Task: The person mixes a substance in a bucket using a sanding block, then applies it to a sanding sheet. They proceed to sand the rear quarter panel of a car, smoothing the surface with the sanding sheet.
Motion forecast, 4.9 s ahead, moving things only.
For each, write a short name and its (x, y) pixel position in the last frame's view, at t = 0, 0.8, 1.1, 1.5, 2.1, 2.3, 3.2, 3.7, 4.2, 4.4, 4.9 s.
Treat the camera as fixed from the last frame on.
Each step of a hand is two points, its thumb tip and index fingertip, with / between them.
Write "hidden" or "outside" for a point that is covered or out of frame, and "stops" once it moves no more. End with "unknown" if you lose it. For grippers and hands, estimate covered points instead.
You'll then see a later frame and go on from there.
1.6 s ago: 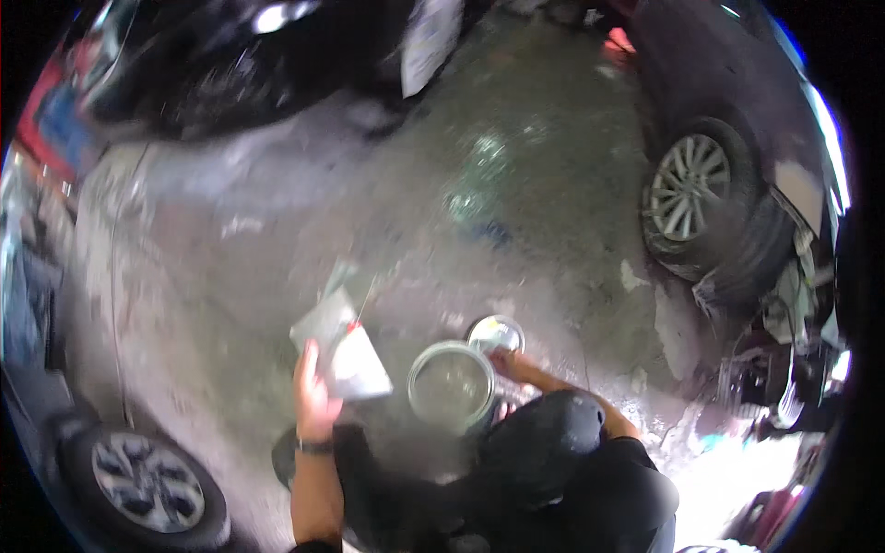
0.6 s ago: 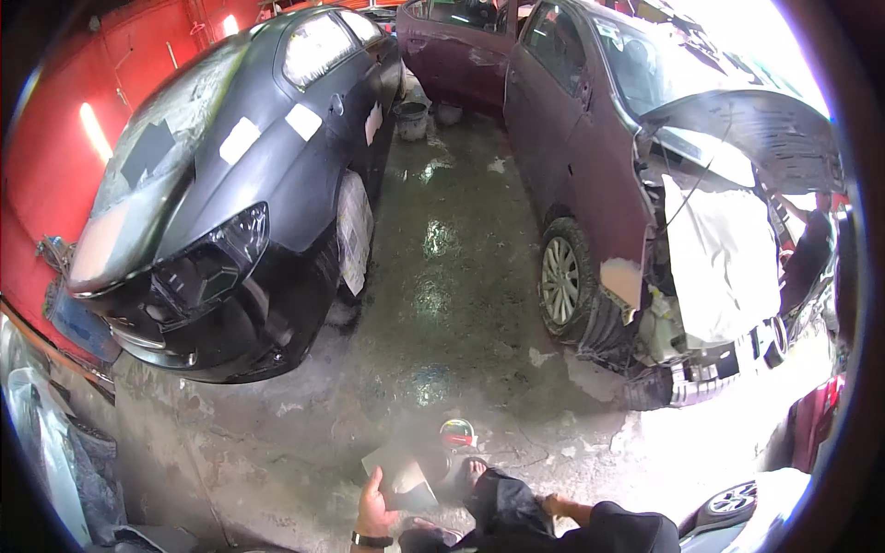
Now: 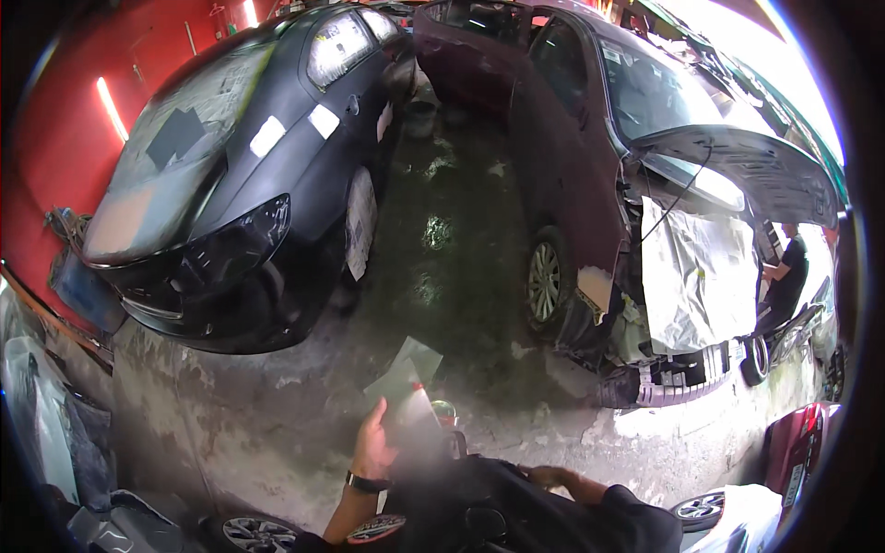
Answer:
metal mixing plate with filler: (407, 404) (395, 412) (393, 377) (427, 338) (429, 334) (432, 332) (435, 346) (434, 338) (442, 345) (433, 334) (459, 357)
metal spreader blade: (419, 361) (433, 354) (445, 364) (471, 344) (507, 363) (473, 367) (512, 334) (512, 358) (500, 382) (523, 370) (528, 356)
left hand: (380, 398)/(404, 391) (377, 389)/(402, 394) (367, 357)/(391, 356) (411, 334)/(419, 361) (395, 312)/(424, 308) (419, 326)/(452, 319) (421, 335)/(435, 359) (411, 326)/(432, 323) (428, 329)/(439, 346) (403, 318)/(432, 314) (435, 346)/(460, 339)
right hand: (519, 462)/(520, 480) (460, 358)/(441, 351) (448, 375)/(443, 362) (482, 367)/(456, 342) (505, 385)/(493, 350) (476, 390)/(464, 359) (496, 373)/(484, 339) (510, 377)/(495, 347) (497, 414)/(472, 400) (526, 397)/(514, 366) (529, 380)/(515, 352)

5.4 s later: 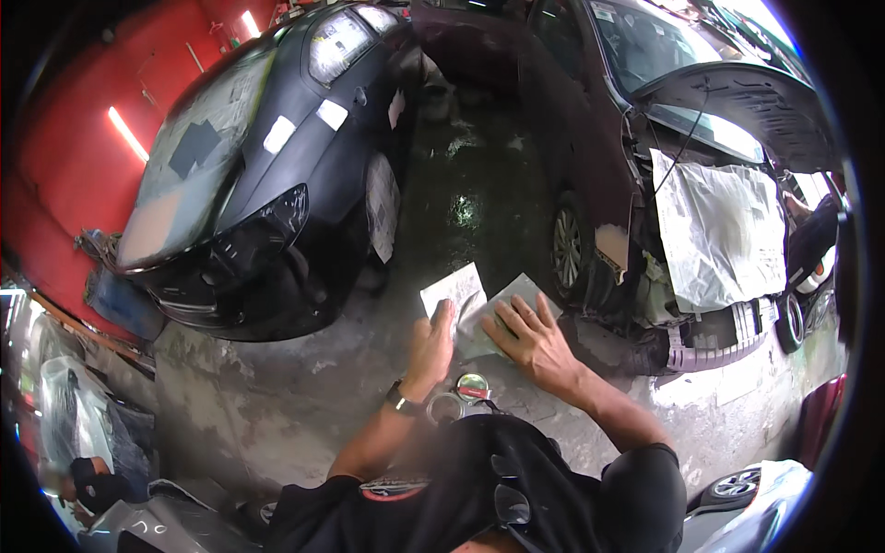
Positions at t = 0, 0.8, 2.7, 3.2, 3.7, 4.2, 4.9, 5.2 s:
metal mixing plate with filler: (455, 304) (471, 324) (453, 304) (471, 322) (433, 293) (460, 307) (494, 299) (509, 293)
metal spreader blade: (510, 314) (525, 295) (497, 290) (521, 291) (518, 326) (529, 290) (554, 276) (549, 273)
left hand: (442, 302)/(454, 333) (453, 307)/(462, 329) (431, 294)/(453, 313) (449, 302)/(455, 339) (397, 278)/(428, 271) (431, 296)/(459, 285) (480, 296)/(494, 323) (485, 282)/(504, 285)
right hand: (515, 342)/(494, 315) (531, 329)/(509, 302) (521, 316)/(494, 282) (528, 325)/(511, 296) (528, 357)/(509, 331) (531, 321)/(510, 290) (554, 315)/(535, 289) (568, 306)/(545, 277)

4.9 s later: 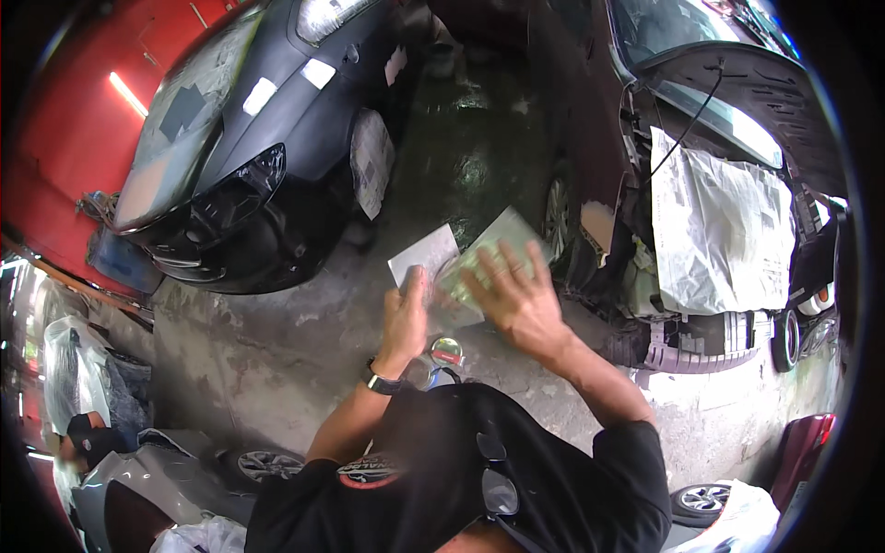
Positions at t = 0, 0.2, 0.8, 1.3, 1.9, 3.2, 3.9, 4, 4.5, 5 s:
metal mixing plate with filler: (431, 274) (449, 269) (461, 198) (427, 121) (365, 91) (415, 52) (413, 48) (413, 49) (399, 55) (405, 54)
metal spreader blade: (495, 257) (488, 254) (505, 209) (450, 89) (432, 103) (443, 54) (431, 34) (437, 35) (429, 28) (417, 29)
left hand: (415, 269)/(431, 299) (420, 256)/(446, 259) (449, 184)/(449, 218) (400, 112)/(423, 108) (348, 89)/(359, 87) (411, 47)/(421, 59) (402, 45)/(412, 46) (397, 46)/(405, 49) (385, 55)/(399, 60) (390, 51)/(401, 55)
right hand: (492, 300)/(470, 270) (509, 293)/(481, 258) (499, 239)/(477, 216) (456, 117)/(440, 86) (433, 93)/(426, 98) (457, 72)/(431, 62) (447, 45)/(426, 35) (451, 45)/(428, 37) (435, 40)/(419, 33) (435, 36)/(413, 26)

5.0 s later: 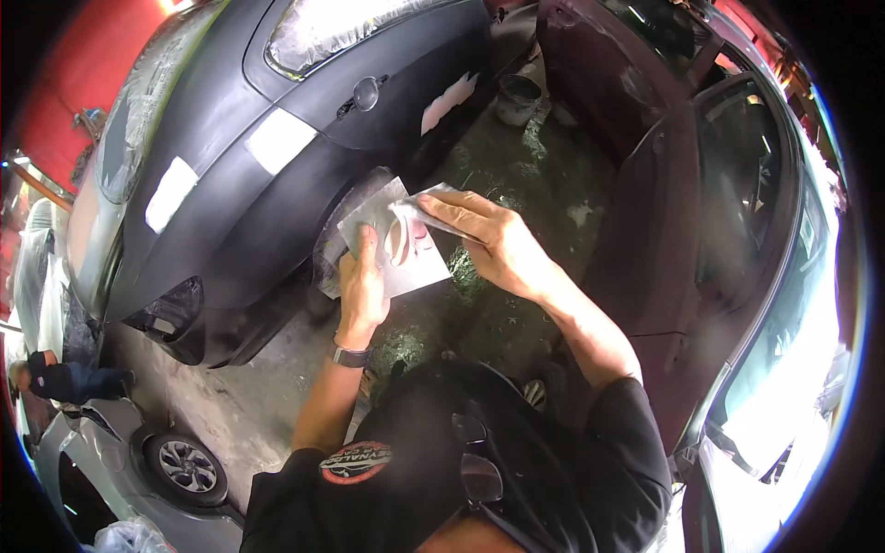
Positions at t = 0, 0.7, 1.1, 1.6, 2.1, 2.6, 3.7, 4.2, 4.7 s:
metal mixing plate with filler: (394, 241) (388, 246) (389, 244) (383, 239) (389, 239) (398, 239) (379, 235) (415, 252) (390, 240)
metal spreader blade: (436, 212) (450, 280) (443, 257) (475, 209) (469, 206) (475, 225) (430, 253) (482, 236) (449, 273)
left hand: (362, 229)/(390, 229) (363, 231)/(383, 244) (361, 232)/(400, 219) (343, 234)/(374, 222) (359, 231)/(387, 228) (358, 220)/(392, 218) (360, 226)/(390, 209) (392, 236)/(418, 231) (372, 229)/(392, 237)
right hand: (469, 243)/(425, 210) (457, 308)/(422, 294) (453, 292)/(434, 260) (484, 247)/(455, 216) (455, 264)/(427, 229) (481, 251)/(452, 219) (447, 283)/(424, 255) (489, 248)/(461, 219) (446, 321)/(419, 286)

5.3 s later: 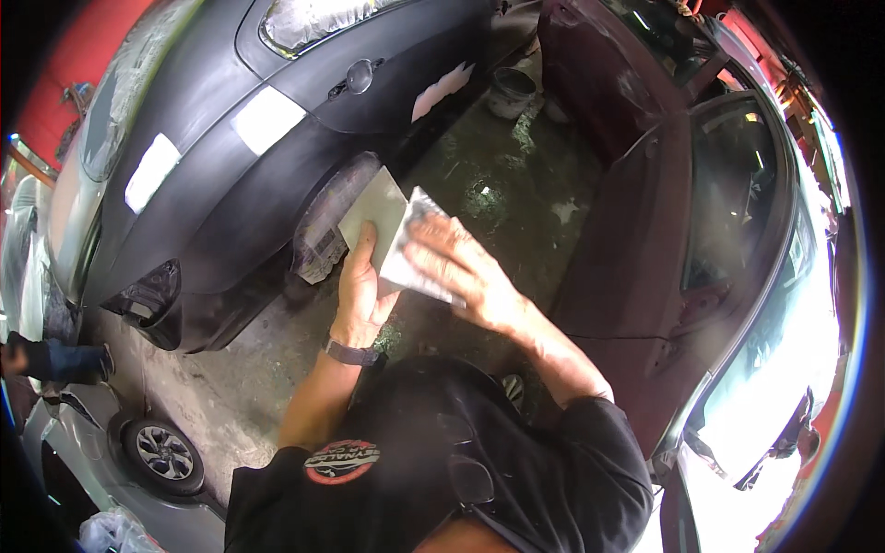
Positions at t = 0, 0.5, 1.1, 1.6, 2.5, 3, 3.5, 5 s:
metal mixing plate with filler: (376, 225) (377, 223) (397, 243) (407, 253) (378, 237) (375, 252) (280, 246) (256, 193)
metal spreader blade: (426, 249) (454, 292) (451, 265) (469, 236) (444, 247) (431, 229) (297, 256) (280, 150)
left hand: (362, 225)/(394, 216) (348, 221)/(370, 207) (374, 234)/(396, 224) (396, 240)/(415, 259) (351, 228)/(385, 219) (366, 245)/(382, 243) (236, 244)/(268, 226) (225, 200)/(245, 180)
right hand: (440, 282)/(413, 246) (468, 262)/(458, 259) (465, 276)/(447, 258) (469, 268)/(436, 241) (465, 259)/(428, 233) (442, 266)/(405, 245) (331, 309)/(290, 279) (295, 185)/(261, 156)

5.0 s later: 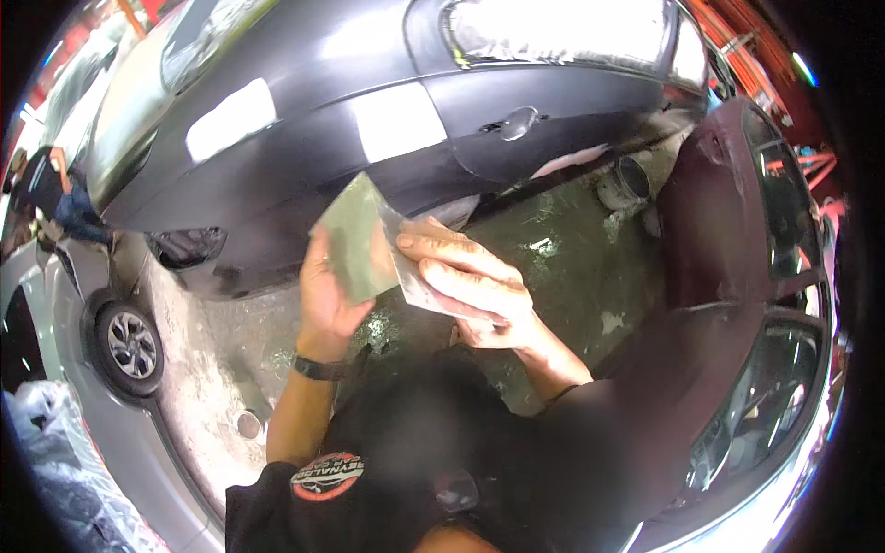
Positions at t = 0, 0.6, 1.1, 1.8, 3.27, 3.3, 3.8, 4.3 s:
metal mixing plate with filler: (357, 239) (321, 220) (323, 230) (331, 243) (325, 236) (321, 234) (321, 234) (285, 298)
metal spreader blade: (431, 270) (431, 232) (404, 237) (420, 252) (448, 221) (449, 223) (409, 239) (414, 157)
left hand: (314, 227)/(349, 212) (290, 228)/(319, 213) (306, 231)/(343, 245) (314, 234)/(339, 219) (290, 236)/(325, 218) (288, 234)/(323, 218) (301, 234)/(333, 228) (254, 299)/(274, 285)
right hand: (426, 319)/(407, 279) (441, 266)/(405, 229) (414, 272)/(382, 249) (443, 256)/(395, 240) (464, 253)/(426, 218) (460, 258)/(423, 223) (418, 288)/(376, 260) (410, 180)/(390, 150)

